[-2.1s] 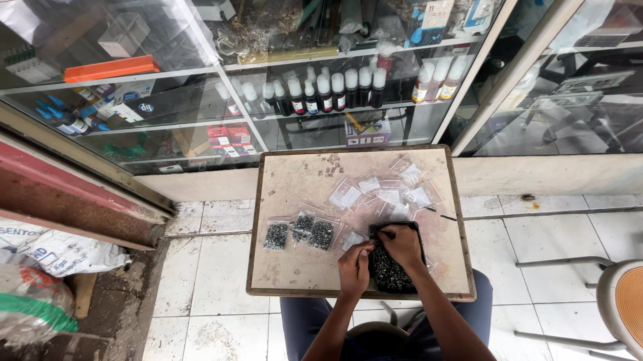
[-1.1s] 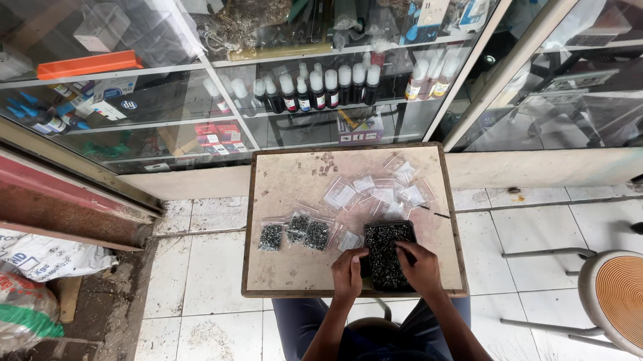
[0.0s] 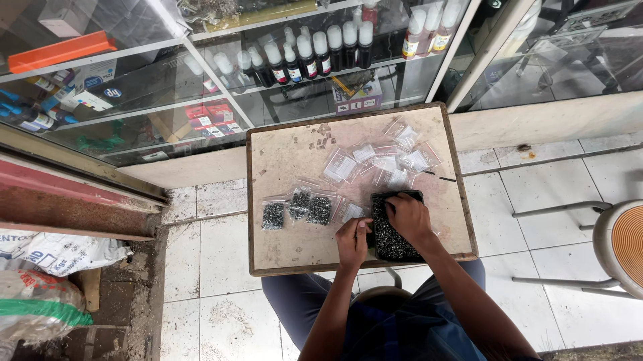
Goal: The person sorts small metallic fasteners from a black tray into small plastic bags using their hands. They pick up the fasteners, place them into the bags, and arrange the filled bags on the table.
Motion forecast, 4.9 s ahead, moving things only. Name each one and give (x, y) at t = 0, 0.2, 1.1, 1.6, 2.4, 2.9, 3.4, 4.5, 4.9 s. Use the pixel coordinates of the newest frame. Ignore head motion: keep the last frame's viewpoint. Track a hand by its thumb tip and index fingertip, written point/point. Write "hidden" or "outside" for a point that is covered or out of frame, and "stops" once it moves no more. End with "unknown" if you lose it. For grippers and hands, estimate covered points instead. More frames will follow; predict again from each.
left hand: (357, 220)/(372, 218) (359, 220)/(373, 218) (360, 220)/(372, 219) (366, 222)/(373, 222) (355, 215)/(367, 214) (332, 215)/(363, 218) (345, 219)/(366, 211) (357, 222)/(373, 218) (358, 220)/(373, 218)
right hand: (389, 202)/(387, 199) (390, 203)/(390, 199) (385, 206)/(388, 202) (385, 207)/(389, 210) (381, 208)/(379, 205) (415, 215)/(409, 211) (416, 220)/(412, 215) (399, 229)/(397, 220) (402, 223)/(398, 215)

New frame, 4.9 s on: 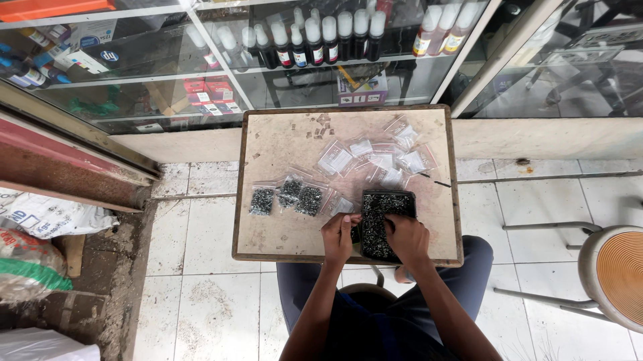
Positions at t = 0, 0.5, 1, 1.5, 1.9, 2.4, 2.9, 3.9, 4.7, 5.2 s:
left hand: (344, 215)/(359, 215) (346, 213)/(360, 214) (346, 213)/(359, 213) (342, 211)/(357, 212) (320, 207)/(342, 219) (345, 213)/(360, 202) (346, 210)/(361, 202) (318, 209)/(335, 208) (345, 213)/(361, 204) (347, 210)/(361, 203)
right hand: (388, 222)/(386, 214) (388, 227)/(386, 220) (386, 222)/(384, 218) (382, 220)/(378, 217) (397, 218)/(394, 210) (381, 209)/(378, 206) (383, 214)/(382, 212) (358, 221)/(352, 214) (382, 214)/(378, 211) (410, 200)/(406, 194)

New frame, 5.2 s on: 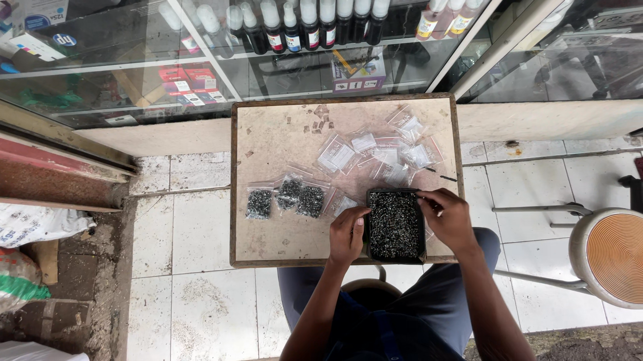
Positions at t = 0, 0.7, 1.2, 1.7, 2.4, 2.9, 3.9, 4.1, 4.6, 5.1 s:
left hand: (357, 215)/(371, 207) (364, 213)/(374, 208) (365, 212)/(374, 208) (354, 206)/(368, 200) (358, 222)/(375, 214) (323, 218)/(342, 200) (352, 214)/(366, 203) (353, 215)/(366, 204) (356, 214)/(368, 204) (359, 213)/(371, 205)
right hand: (421, 200)/(417, 194) (403, 206)/(399, 200) (398, 205)/(397, 205) (408, 206)/(407, 202) (427, 222)/(420, 215) (416, 226)/(408, 220) (392, 222)/(390, 221) (398, 217)/(392, 210) (388, 216)/(376, 208) (411, 227)/(399, 216)

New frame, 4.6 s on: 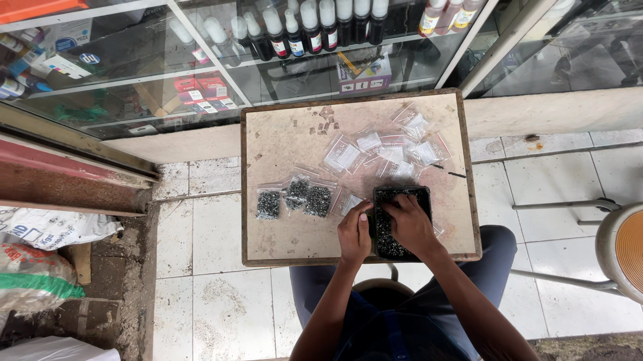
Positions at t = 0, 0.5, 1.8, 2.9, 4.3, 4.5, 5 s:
left hand: (359, 212)/(372, 202) (363, 212)/(375, 204) (368, 212)/(378, 207) (368, 211)/(377, 205) (363, 213)/(374, 207) (362, 213)/(371, 204) (327, 219)/(339, 210)
right hand: (395, 215)/(383, 207) (417, 225)/(405, 214) (406, 229)/(397, 220) (394, 250)/(389, 248) (400, 237)/(395, 233) (396, 238)/(395, 237) (395, 235)/(394, 234)

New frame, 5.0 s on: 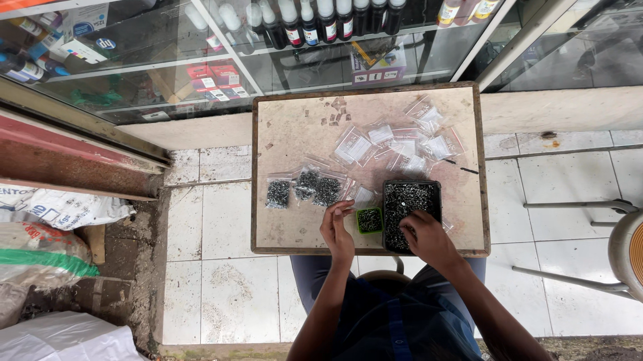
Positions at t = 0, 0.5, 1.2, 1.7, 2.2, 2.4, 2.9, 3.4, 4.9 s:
left hand: (335, 210)/(348, 202) (343, 217)/(359, 219) (389, 214)/(395, 194) (373, 210)/(386, 194) (356, 208)/(372, 195) (365, 205)/(378, 193) (367, 205)/(380, 196) (370, 205)/(381, 198) (373, 208)/(381, 204)
right hand: (403, 228)/(402, 228) (414, 231)/(411, 214) (432, 216)/(422, 211) (417, 215)/(416, 199) (406, 210)/(406, 209) (411, 206)/(407, 204) (433, 215)/(432, 206) (402, 232)/(391, 213) (422, 217)/(417, 209)

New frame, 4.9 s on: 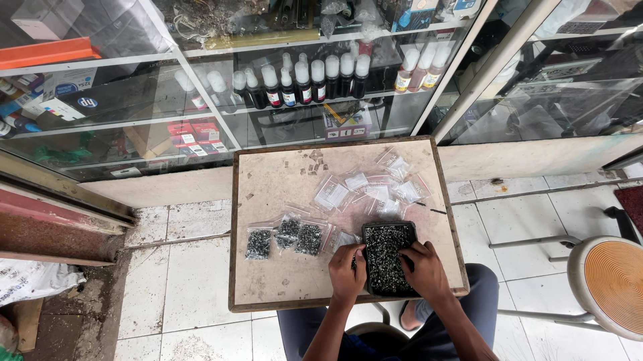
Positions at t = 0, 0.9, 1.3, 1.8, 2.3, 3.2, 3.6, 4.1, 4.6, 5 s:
left hand: (357, 250)/(364, 246) (357, 247)/(364, 241) (358, 246)/(365, 242) (349, 251)/(362, 244) (327, 259)/(351, 257) (354, 248)/(360, 233) (356, 247)/(364, 236) (360, 246)/(366, 238) (360, 246)/(366, 238) (353, 243)/(359, 234)
right hand: (403, 258)/(398, 251) (404, 257)/(402, 252) (399, 257)/(395, 252) (396, 251)/(393, 250) (405, 259)/(404, 246) (413, 262)/(410, 254) (406, 271)/(407, 265) (396, 274)/(396, 270) (395, 274)/(396, 271) (401, 262)/(401, 260)

